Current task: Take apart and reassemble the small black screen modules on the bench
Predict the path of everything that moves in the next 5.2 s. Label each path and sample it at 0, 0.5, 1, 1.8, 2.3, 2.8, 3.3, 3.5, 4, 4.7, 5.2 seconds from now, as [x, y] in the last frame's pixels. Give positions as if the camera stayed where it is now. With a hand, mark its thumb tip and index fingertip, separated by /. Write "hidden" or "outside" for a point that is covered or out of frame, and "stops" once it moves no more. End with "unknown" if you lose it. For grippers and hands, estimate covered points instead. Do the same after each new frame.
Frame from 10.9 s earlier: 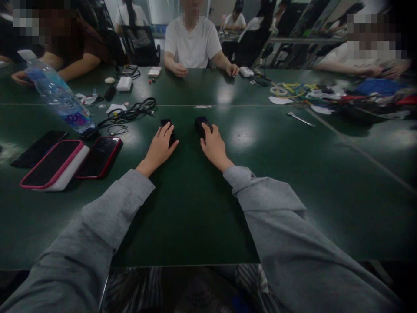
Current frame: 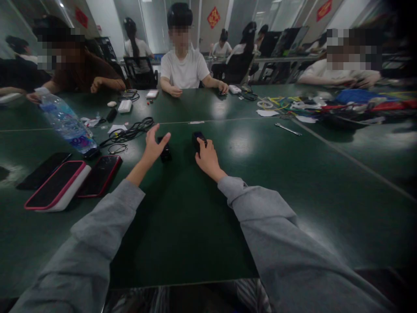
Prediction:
black plastic casing: [165, 151] [170, 148] [174, 150] [174, 150] [173, 151] [173, 151] [174, 150] [174, 149] [167, 146] [170, 151] [168, 150]
black plastic casing: [199, 143] [187, 148] [185, 148] [185, 149] [184, 149] [185, 149] [187, 148] [189, 148] [195, 144] [197, 147] [196, 147]
left hand: [169, 133]/[160, 124] [180, 163]/[168, 135] [183, 165]/[174, 139] [182, 164]/[175, 140] [182, 164]/[175, 140] [182, 163]/[175, 140] [182, 164]/[176, 142] [183, 162]/[177, 143] [164, 153]/[166, 142] [159, 157]/[164, 145] [170, 158]/[168, 145]
right hand: [199, 153]/[199, 138] [188, 159]/[186, 142] [186, 161]/[183, 144] [186, 160]/[183, 146] [185, 160]/[183, 146] [185, 160]/[180, 145] [186, 158]/[185, 148] [192, 154]/[189, 146] [196, 150]/[201, 141] [201, 154]/[200, 142] [199, 154]/[198, 141]

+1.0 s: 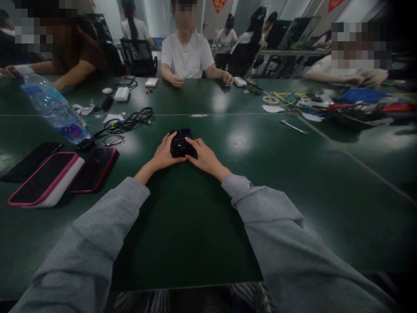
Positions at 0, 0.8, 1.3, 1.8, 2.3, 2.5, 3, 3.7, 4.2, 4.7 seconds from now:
black plastic casing: [177, 144] [176, 144] [176, 145] [176, 145] [176, 144] [177, 143] [169, 139] [172, 145] stops
black plastic casing: [188, 143] [187, 143] [187, 143] [187, 143] [190, 142] [192, 142] [198, 139] [200, 142] stops
left hand: [185, 160]/[176, 132] [184, 159]/[176, 133] [184, 159]/[176, 133] [184, 159]/[176, 133] [184, 159]/[178, 135] [185, 158]/[179, 136] [164, 147]/[167, 135] [159, 151]/[165, 139] [171, 152]/[169, 139] [172, 151]/[168, 138]
right hand: [188, 156]/[186, 138] [188, 155]/[186, 140] [187, 156]/[186, 140] [187, 156]/[183, 139] [188, 153]/[187, 142] [195, 150]/[192, 141] [199, 145]/[204, 135] [205, 149]/[203, 136] stops

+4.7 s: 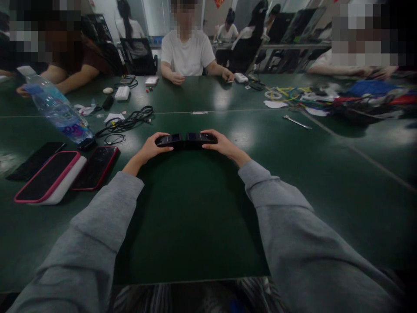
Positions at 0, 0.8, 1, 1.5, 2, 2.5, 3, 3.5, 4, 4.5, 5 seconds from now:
black plastic casing: [170, 142] [170, 141] [170, 141] [170, 141] [171, 140] [171, 138] [172, 139] [173, 138] [174, 139] [179, 140] [159, 131]
black plastic casing: [201, 140] [203, 137] [201, 139] [202, 139] [201, 137] [206, 134] [204, 133] [204, 133] [206, 133] stops
left hand: [172, 149]/[169, 136] [173, 150]/[169, 137] [173, 150]/[170, 137] [173, 150]/[170, 137] [174, 148]/[169, 137] [171, 146]/[169, 131] [169, 149]/[169, 129] [173, 148]/[169, 129] [174, 148]/[172, 130] [178, 150]/[177, 132] [162, 136]/[154, 124]
right hand: [204, 147]/[202, 133] [207, 145]/[206, 130] [205, 148]/[203, 133] [205, 147]/[202, 133] [202, 144]/[203, 131] [204, 140]/[212, 131] [205, 143]/[206, 124] [204, 142]/[204, 127] [206, 142]/[208, 127] [208, 143]/[212, 129] [208, 143]/[212, 129]

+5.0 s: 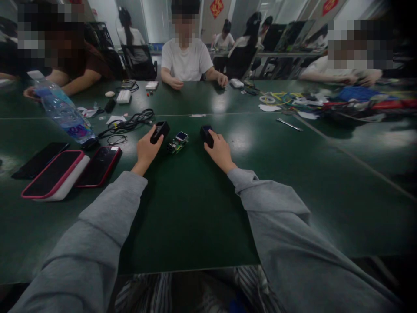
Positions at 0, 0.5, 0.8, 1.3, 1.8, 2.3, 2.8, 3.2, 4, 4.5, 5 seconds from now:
black plastic casing: [160, 132] [171, 137] [173, 140] [176, 137] [174, 134] [167, 132] [166, 132] [168, 132] stops
black plastic casing: [207, 136] [206, 136] [206, 136] [206, 135] [206, 135] [214, 124] [194, 140] stops
left hand: [163, 136]/[155, 126] [171, 147]/[170, 131] [175, 153]/[174, 131] [184, 158]/[186, 140] [187, 152]/[185, 145] [180, 148]/[177, 141] [180, 148]/[178, 142] [180, 149]/[178, 142] stops
right hand: [207, 144]/[210, 130] [206, 143]/[210, 130] [206, 143]/[209, 130] [206, 143]/[209, 130] [206, 143]/[209, 130] [210, 136]/[218, 118] [193, 148]/[197, 133] [191, 149]/[194, 135] [190, 153]/[189, 137] stops

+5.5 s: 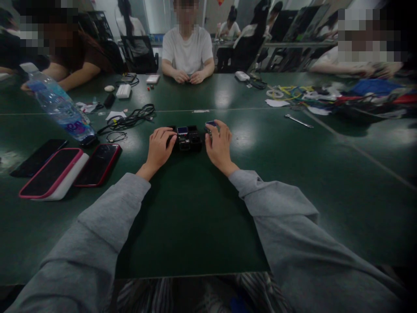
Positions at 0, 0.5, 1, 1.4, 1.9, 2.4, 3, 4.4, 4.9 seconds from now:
circuit board with small screen: [212, 129] [212, 132] [205, 135] [204, 136] [204, 135] stops
left hand: [175, 137]/[176, 135] [164, 132]/[161, 132] [167, 135]/[162, 137] [168, 136]/[164, 133] [169, 136]/[166, 130] [165, 134]/[152, 143] [168, 136]/[155, 145] [181, 151]/[182, 132] [180, 150]/[183, 138]
right hand: [208, 135]/[205, 125] [212, 136]/[213, 126] [208, 136]/[206, 129] [209, 138]/[205, 132] [209, 137]/[207, 131] [217, 138]/[221, 142] [215, 134]/[222, 143] [208, 136]/[208, 129] [206, 137]/[208, 127]

